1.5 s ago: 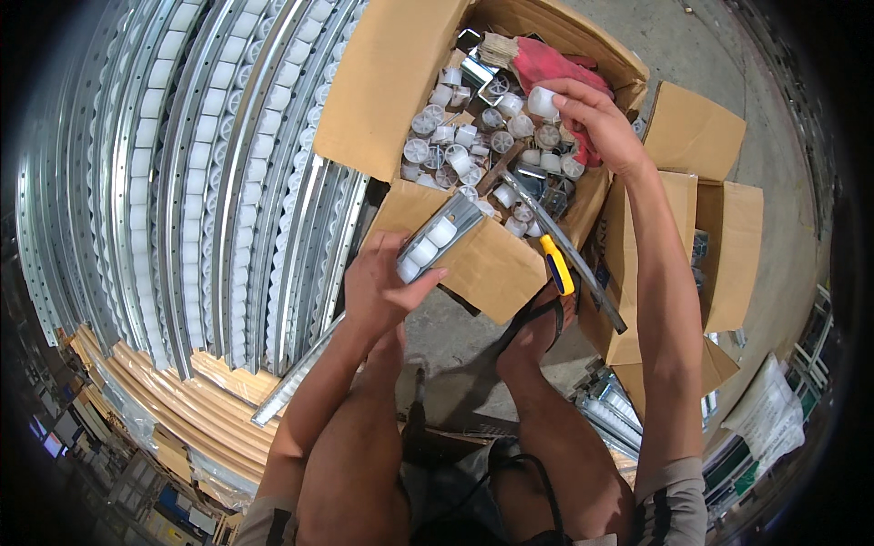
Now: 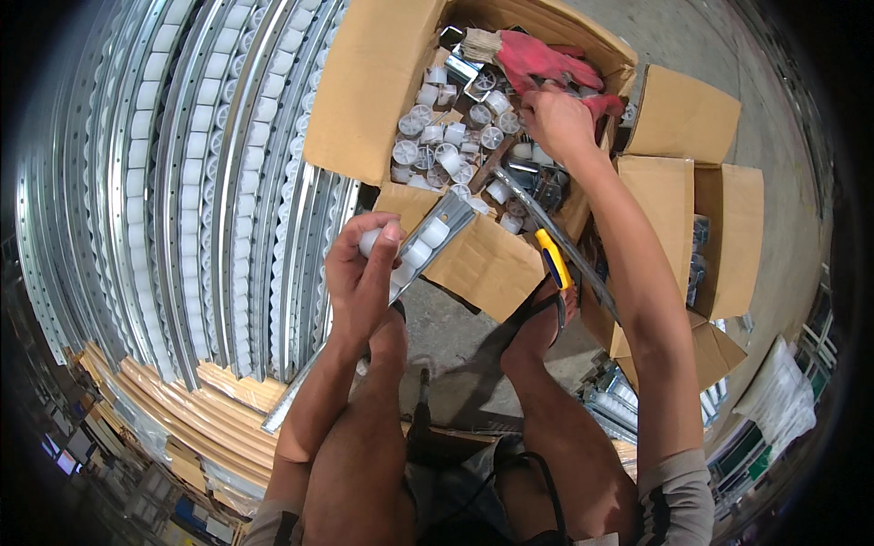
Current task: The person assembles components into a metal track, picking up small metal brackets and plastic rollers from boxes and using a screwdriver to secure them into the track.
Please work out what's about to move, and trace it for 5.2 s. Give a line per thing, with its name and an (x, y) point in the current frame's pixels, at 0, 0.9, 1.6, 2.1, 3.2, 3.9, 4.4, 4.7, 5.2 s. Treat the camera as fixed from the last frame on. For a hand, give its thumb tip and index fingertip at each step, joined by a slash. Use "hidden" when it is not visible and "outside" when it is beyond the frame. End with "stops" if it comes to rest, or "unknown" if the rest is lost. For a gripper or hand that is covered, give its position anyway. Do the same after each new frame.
white plastic roller: (371, 243) (374, 243) (383, 228) (399, 221) (397, 223) (384, 233) (403, 225) (430, 229) (461, 233)
left hand: (390, 228)/(394, 221) (392, 226)/(396, 220) (404, 239)/(381, 196) (421, 238)/(397, 193) (414, 240)/(391, 195) (403, 247)/(397, 218) (424, 242)/(415, 206) (437, 253)/(424, 203) (463, 255)/(445, 206)
right hand: (529, 117)/(532, 110) (475, 135)/(475, 125) (435, 151)/(444, 141) (442, 230)/(448, 225) (424, 233)/(429, 224) (406, 265)/(400, 251) (421, 239)/(420, 213) (448, 246)/(430, 206) (481, 241)/(461, 216)

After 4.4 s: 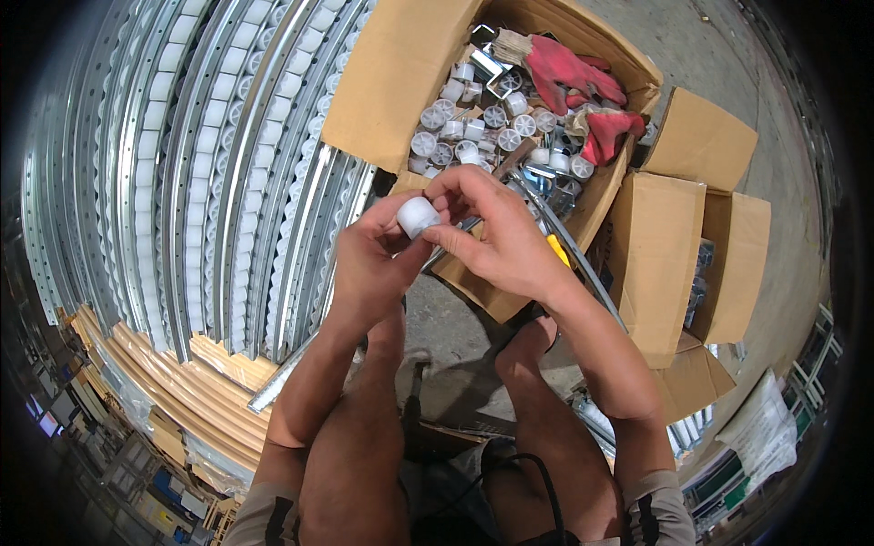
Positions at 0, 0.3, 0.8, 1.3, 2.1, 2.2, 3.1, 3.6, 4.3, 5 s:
white plastic roller: (417, 216) (443, 222) (472, 230) (478, 216) (474, 206) (472, 206) (473, 208) (467, 200) hidden hidden
yellow and blue screwdriver: (556, 248) (556, 248) (556, 248) (556, 248) (556, 248) (556, 248) (556, 248) (556, 246) (593, 239) (544, 223)
metal roller track: (314, 347) (314, 347) (314, 347) (331, 305) (325, 311) (328, 309) (340, 299) stops
left hand: (435, 235)/(430, 198) (447, 247)/(439, 196) (472, 252)/(459, 201) (472, 242)/(442, 190) (473, 232)/(450, 196) (471, 230)/(450, 199) (471, 228)/(473, 194) (476, 235)/(488, 197) stops
right hand: (434, 232)/(436, 206) (460, 241)/(446, 199) (492, 240)/(475, 213) (498, 218)/(481, 197) (498, 208)/(483, 192) (495, 205)/(479, 190) (494, 209)/(501, 197) (558, 281)/(567, 255) (628, 258)/(628, 234) (581, 234)/(589, 207)

